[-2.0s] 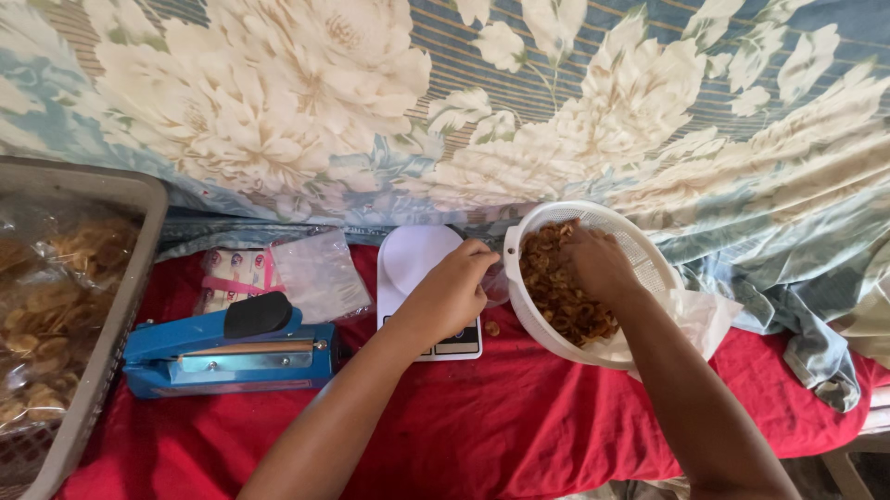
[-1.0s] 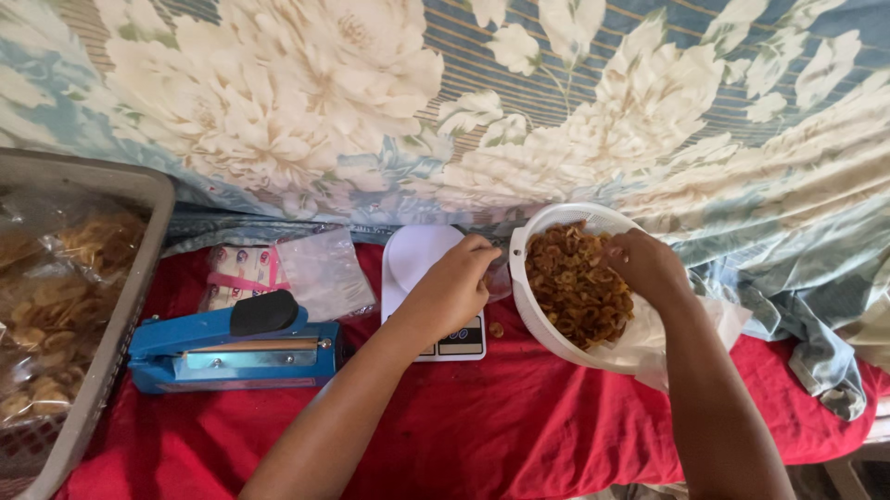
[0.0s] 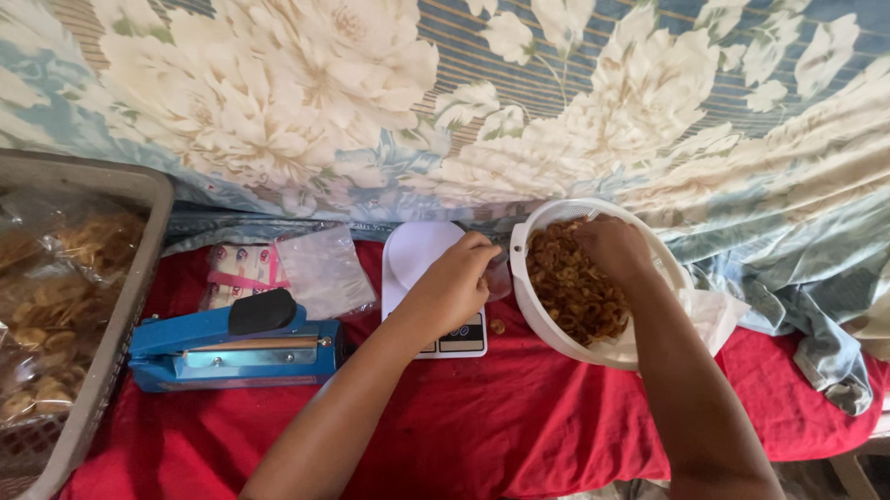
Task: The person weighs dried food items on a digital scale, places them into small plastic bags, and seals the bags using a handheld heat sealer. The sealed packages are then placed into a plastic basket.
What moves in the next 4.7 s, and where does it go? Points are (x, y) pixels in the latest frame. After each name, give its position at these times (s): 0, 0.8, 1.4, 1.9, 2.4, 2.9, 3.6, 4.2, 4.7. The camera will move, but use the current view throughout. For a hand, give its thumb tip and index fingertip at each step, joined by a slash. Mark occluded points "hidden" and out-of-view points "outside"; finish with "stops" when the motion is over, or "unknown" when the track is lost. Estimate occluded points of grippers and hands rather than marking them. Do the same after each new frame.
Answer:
right hand: (581, 245)/(576, 234) (555, 254)/(548, 241) (560, 239)/(551, 228) (579, 245)/(570, 233) (585, 246)/(578, 237) (529, 259)/(520, 243) (567, 239)/(561, 231) (548, 286)/(538, 269) (564, 275)/(552, 264)

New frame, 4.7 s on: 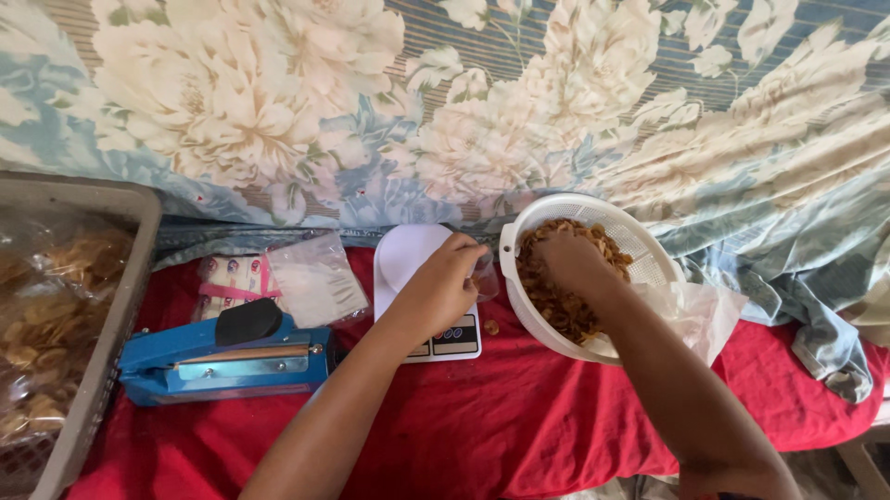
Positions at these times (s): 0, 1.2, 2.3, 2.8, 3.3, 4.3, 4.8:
right hand: (551, 269)/(539, 260) (520, 280)/(515, 257) (542, 285)/(530, 277) (587, 259)/(583, 250) (610, 228)/(608, 216) (571, 285)/(578, 272) (589, 261)/(583, 256)

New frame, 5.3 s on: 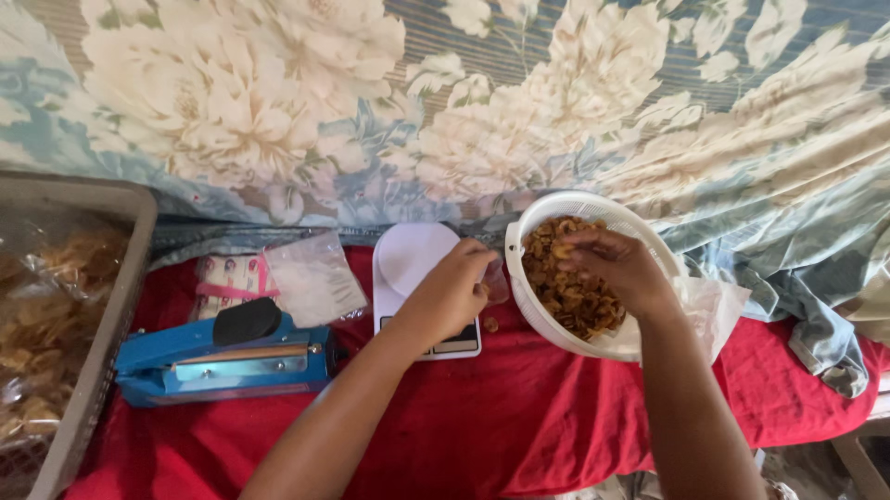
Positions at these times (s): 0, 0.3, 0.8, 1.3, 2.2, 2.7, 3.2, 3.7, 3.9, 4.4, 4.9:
right hand: (571, 258)/(561, 244) (521, 272)/(504, 257) (564, 302)/(553, 276) (553, 261)/(538, 248) (510, 267)/(506, 253) (550, 267)/(539, 233) (585, 261)/(575, 250) (566, 263)/(571, 260) (572, 254)/(569, 247) (569, 243)/(564, 237) (546, 271)/(548, 260)

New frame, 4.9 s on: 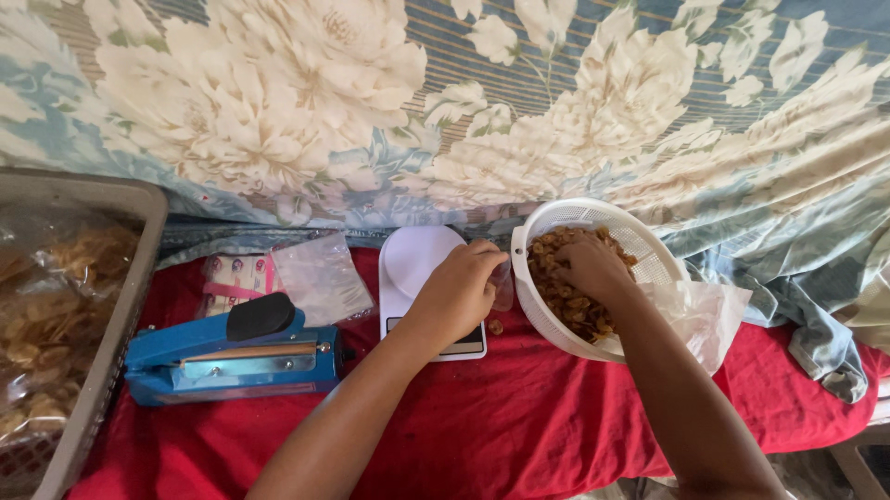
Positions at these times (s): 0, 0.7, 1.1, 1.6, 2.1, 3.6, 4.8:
right hand: (556, 274)/(559, 263) (562, 249)/(553, 239) (581, 227)/(574, 222) (581, 227)/(576, 224) (581, 242)/(571, 231) (599, 265)/(577, 260) (560, 250)/(544, 247)

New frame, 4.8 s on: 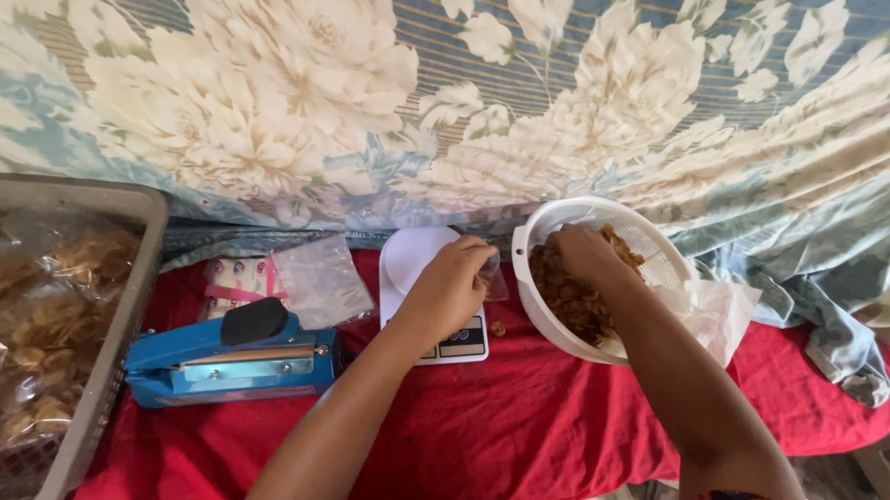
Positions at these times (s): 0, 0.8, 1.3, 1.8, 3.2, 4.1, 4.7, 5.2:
right hand: (560, 247)/(544, 243) (586, 257)/(575, 245) (627, 285)/(624, 276) (594, 303)/(595, 279) (588, 264)/(580, 256) (562, 304)/(564, 262) (580, 253)/(591, 234) (606, 275)/(609, 261)

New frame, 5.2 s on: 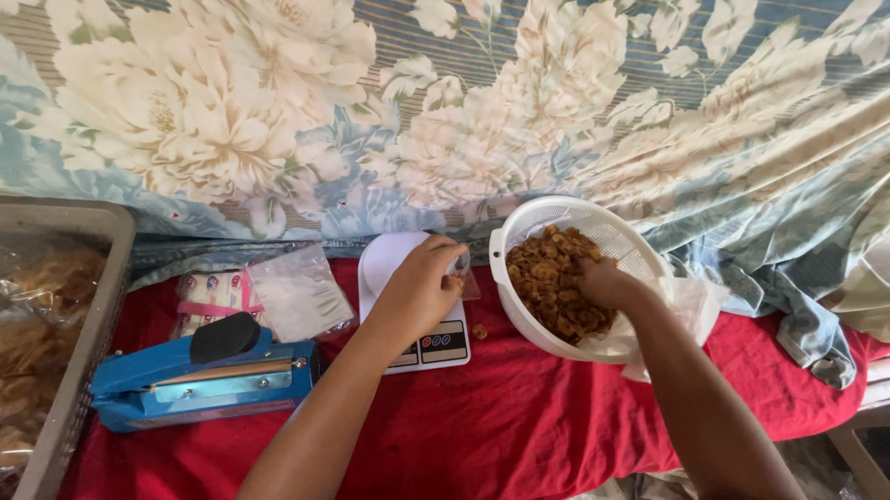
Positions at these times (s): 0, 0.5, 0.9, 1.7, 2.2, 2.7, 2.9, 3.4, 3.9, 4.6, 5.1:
small clear plastic bag: (463, 279) (459, 280) (462, 287) (429, 273) (427, 266) (433, 266) (435, 268) stops
left hand: (452, 279)/(464, 249) (446, 280)/(462, 250) (449, 287)/(464, 257) (414, 270)/(433, 252) (410, 258)/(429, 235) (412, 259)/(432, 235) stops
right hand: (580, 276)/(582, 263) (554, 286)/(553, 283) (518, 267)/(527, 259) (466, 264)/(467, 260) (563, 289)/(571, 259) (571, 266)/(565, 235) (588, 253)/(586, 227) (561, 289)/(565, 237) (559, 288)/(555, 241) (564, 272)/(552, 231) (551, 278)/(550, 270)

